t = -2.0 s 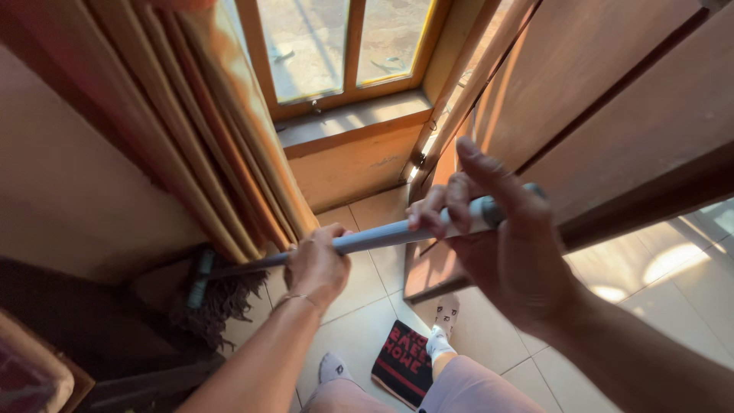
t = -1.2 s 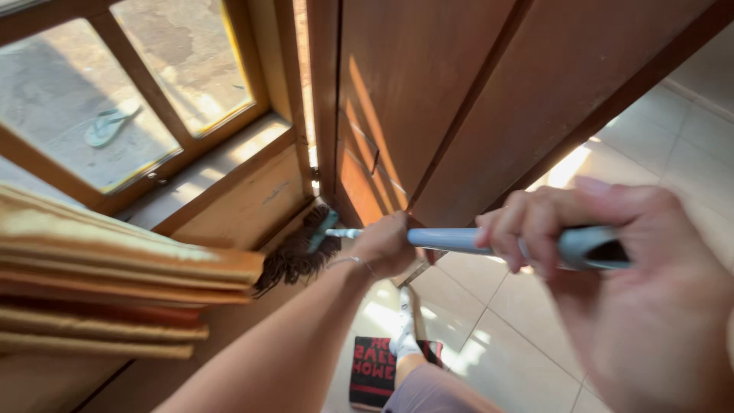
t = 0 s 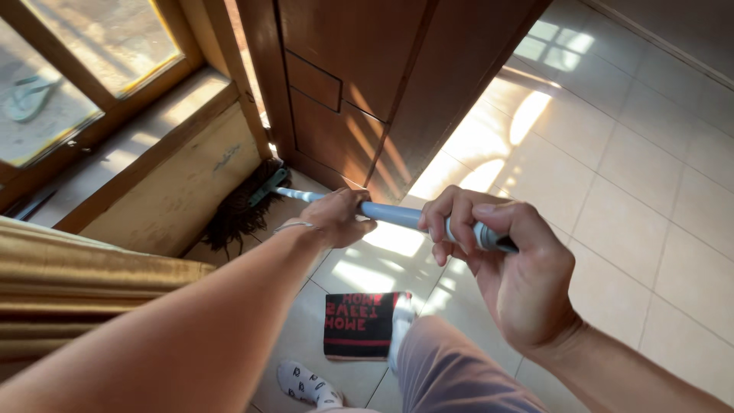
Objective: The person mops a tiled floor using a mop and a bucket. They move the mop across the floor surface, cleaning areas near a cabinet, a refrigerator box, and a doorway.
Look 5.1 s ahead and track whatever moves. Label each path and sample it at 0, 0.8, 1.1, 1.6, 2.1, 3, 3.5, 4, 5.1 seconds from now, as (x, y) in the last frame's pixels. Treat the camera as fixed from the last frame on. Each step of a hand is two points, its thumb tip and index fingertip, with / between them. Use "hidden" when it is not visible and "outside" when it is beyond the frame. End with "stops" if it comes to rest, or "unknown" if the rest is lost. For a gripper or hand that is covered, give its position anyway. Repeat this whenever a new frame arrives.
string mop with grey handle: (305, 196) (489, 228) (399, 260) (224, 335) (399, 207) (162, 300) (360, 219) (463, 223) (234, 337)
brown wooden door: (384, 86) (384, 86) (384, 86) (384, 86) (384, 86) (384, 86) (384, 86) (384, 86) outside
left hand: (368, 226)/(366, 216) (559, 232)/(581, 233) (455, 239)/(464, 231) (287, 287)/(309, 279) (458, 190)/(483, 189) (251, 260)/(275, 260) (400, 224)/(420, 233) (529, 209)/(538, 220) (296, 249)/(300, 243)
right hand: (493, 211)/(480, 252) outside (733, 99)/(730, 174) (360, 185)/(410, 239) (724, 6)/(716, 89) (298, 154)/(337, 207) (612, 147)/(627, 206) outside outside

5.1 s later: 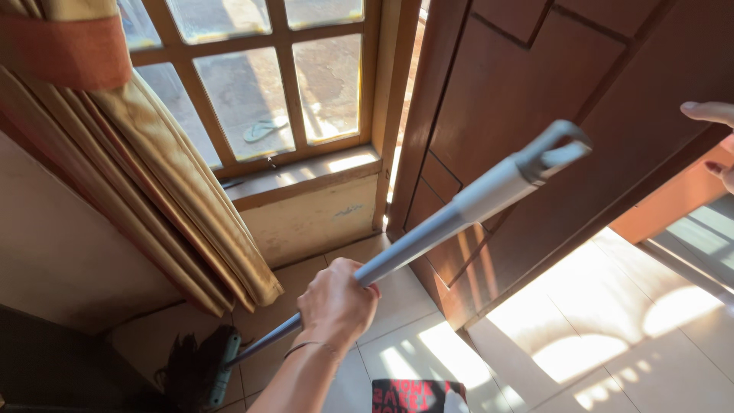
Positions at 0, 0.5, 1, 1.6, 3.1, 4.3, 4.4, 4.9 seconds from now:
string mop with grey handle: (289, 326) (230, 345) (235, 338) (180, 293) (279, 348) outside outside (246, 409)
brown wooden door: (562, 126) (552, 127) (420, 121) (365, 73) (350, 189) stops
left hand: (367, 287)/(371, 286) (261, 319)/(255, 317) (257, 305)/(261, 306) (202, 269)/(215, 269) (345, 323)/(353, 328) outside outside (346, 320)/(361, 331)
right hand: (638, 143)/(672, 141) (610, 186)/(613, 166) (445, 209)/(442, 179) (271, 161)/(301, 116) (433, 197)/(439, 275) outside (223, 388)/outside (405, 113)/(433, 213)

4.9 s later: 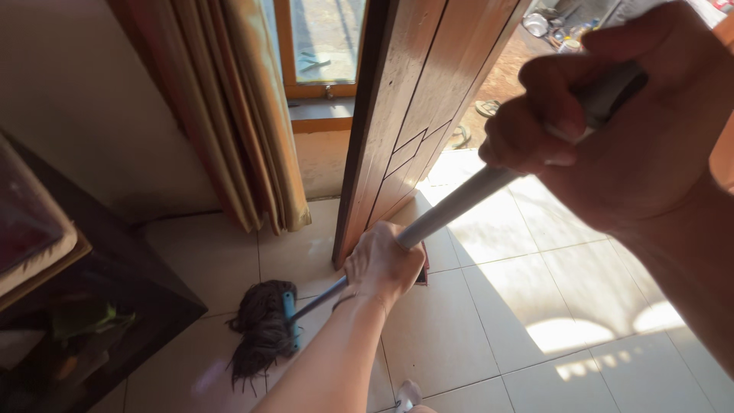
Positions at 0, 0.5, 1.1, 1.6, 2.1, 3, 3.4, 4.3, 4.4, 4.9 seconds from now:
string mop with grey handle: (337, 288) outside outside outside outside outside outside hidden hidden hidden
left hand: (407, 243)/(416, 257) (368, 395)/(381, 386) outside outside outside outside outside outside outside outside
right hand: (610, 32)/(596, 132) (555, 377)/outside outside outside outside outside unknown

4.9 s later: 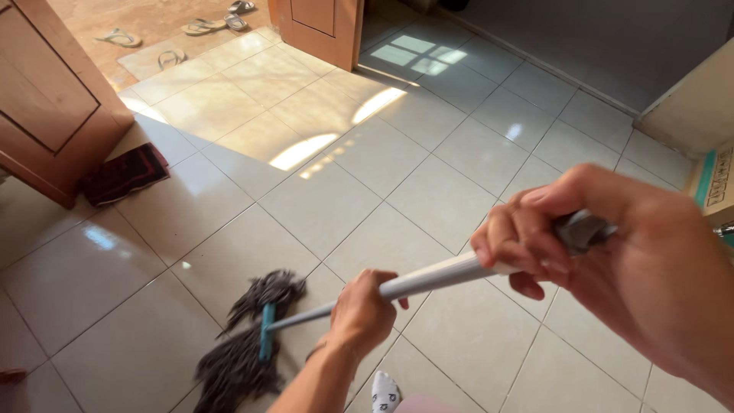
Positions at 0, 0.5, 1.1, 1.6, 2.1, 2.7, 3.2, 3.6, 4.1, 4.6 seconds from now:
string mop with grey handle: (325, 311) (256, 185) (326, 123) (335, 47) (412, 65) (436, 0) (470, 12) outside outside outside
left hand: (376, 305)/(405, 302) (310, 207)/(304, 204) (376, 168)/(394, 161) (372, 82)/(371, 77) (435, 117)/(448, 113) (458, 47)/(455, 42) (489, 56)/(502, 56) (492, 39)/(500, 41) (513, 25)/(519, 23) (545, 14)/(552, 12)
right hand: (557, 189)/(581, 256) (346, 155)/(342, 177) (464, 54)/(475, 86) (375, 22)/(380, 38) (512, 36)/(513, 59) outside outside outside outside outside

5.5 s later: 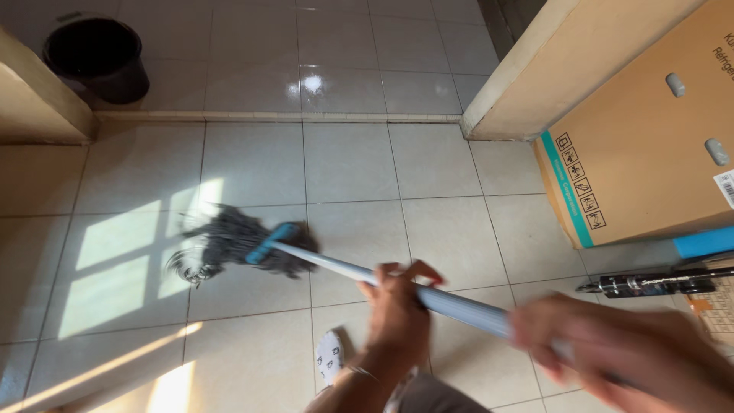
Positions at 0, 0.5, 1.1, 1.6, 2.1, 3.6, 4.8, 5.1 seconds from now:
string mop with grey handle: (361, 274) (292, 165) (253, 109) (35, 65) outside outside outside (373, 336)
left hand: (420, 289)/(444, 282) (344, 190)/(347, 179) (319, 115)/(323, 123) (137, 78)/(130, 78) outside (77, 208)/(90, 196) (252, 394)/(271, 377) (406, 306)/(425, 301)
right hand: (594, 324)/(597, 379) (379, 161)/(393, 192) outside/(427, 2) outside outside (2, 70)/(37, 97) (318, 377)/(367, 406) (607, 252)/(632, 289)

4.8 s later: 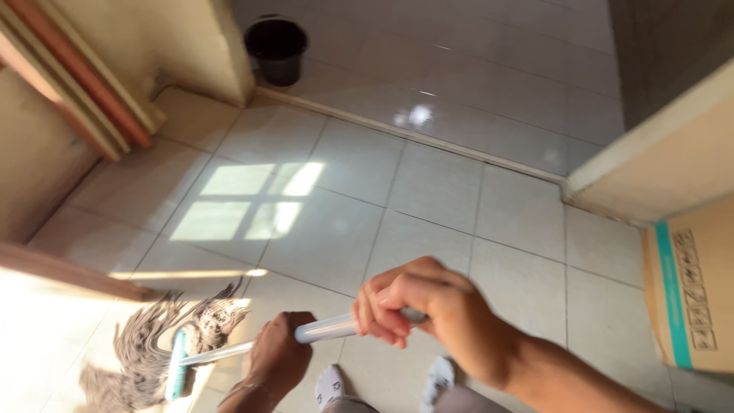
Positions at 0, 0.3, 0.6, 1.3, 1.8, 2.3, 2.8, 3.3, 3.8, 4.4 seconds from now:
string mop with grey handle: (241, 349) (426, 317) (668, 328) (632, 174) outside outside outside outside outside outside
left hand: (302, 335)/(319, 331) (457, 321)/(476, 326) (712, 366)/outside (628, 215)/(628, 206) outside outside outside outside (551, 398)/(555, 397) outside
right hand: (390, 295)/(419, 335) (691, 307)/(713, 357) outside outside outside outside outside outside outside outside

